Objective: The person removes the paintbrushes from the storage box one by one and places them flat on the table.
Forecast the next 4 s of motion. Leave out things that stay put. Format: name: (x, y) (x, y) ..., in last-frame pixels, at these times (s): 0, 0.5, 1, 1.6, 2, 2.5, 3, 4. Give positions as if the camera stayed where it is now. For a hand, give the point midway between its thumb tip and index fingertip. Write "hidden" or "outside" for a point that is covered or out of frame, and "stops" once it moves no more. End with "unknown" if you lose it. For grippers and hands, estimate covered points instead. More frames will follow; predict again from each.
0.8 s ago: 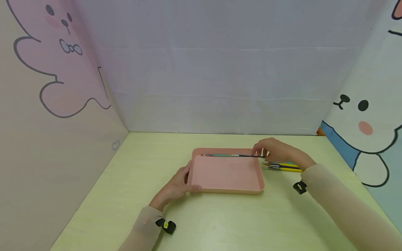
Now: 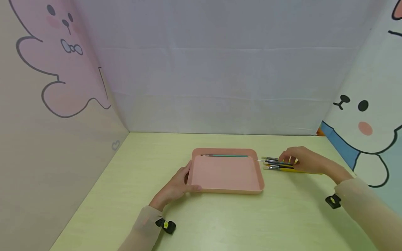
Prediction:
thin black paintbrush: (280, 162) (289, 167) (290, 171) stops
right hand: (284, 165) (291, 169) (294, 173) (294, 174) (295, 173) (294, 172) (281, 163) (246, 151)

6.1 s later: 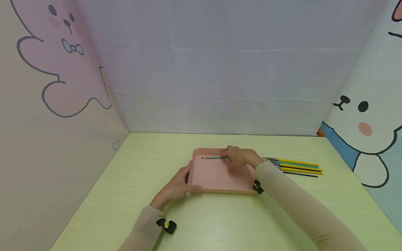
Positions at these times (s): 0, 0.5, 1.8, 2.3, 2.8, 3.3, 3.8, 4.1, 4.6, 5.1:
teal paintbrush: (224, 158) (224, 160) (229, 160) (247, 157) (269, 161) (286, 166) (289, 173) stops
right hand: (223, 163) (224, 163) (233, 160) (252, 157) (275, 163) (292, 169) (294, 174) stops

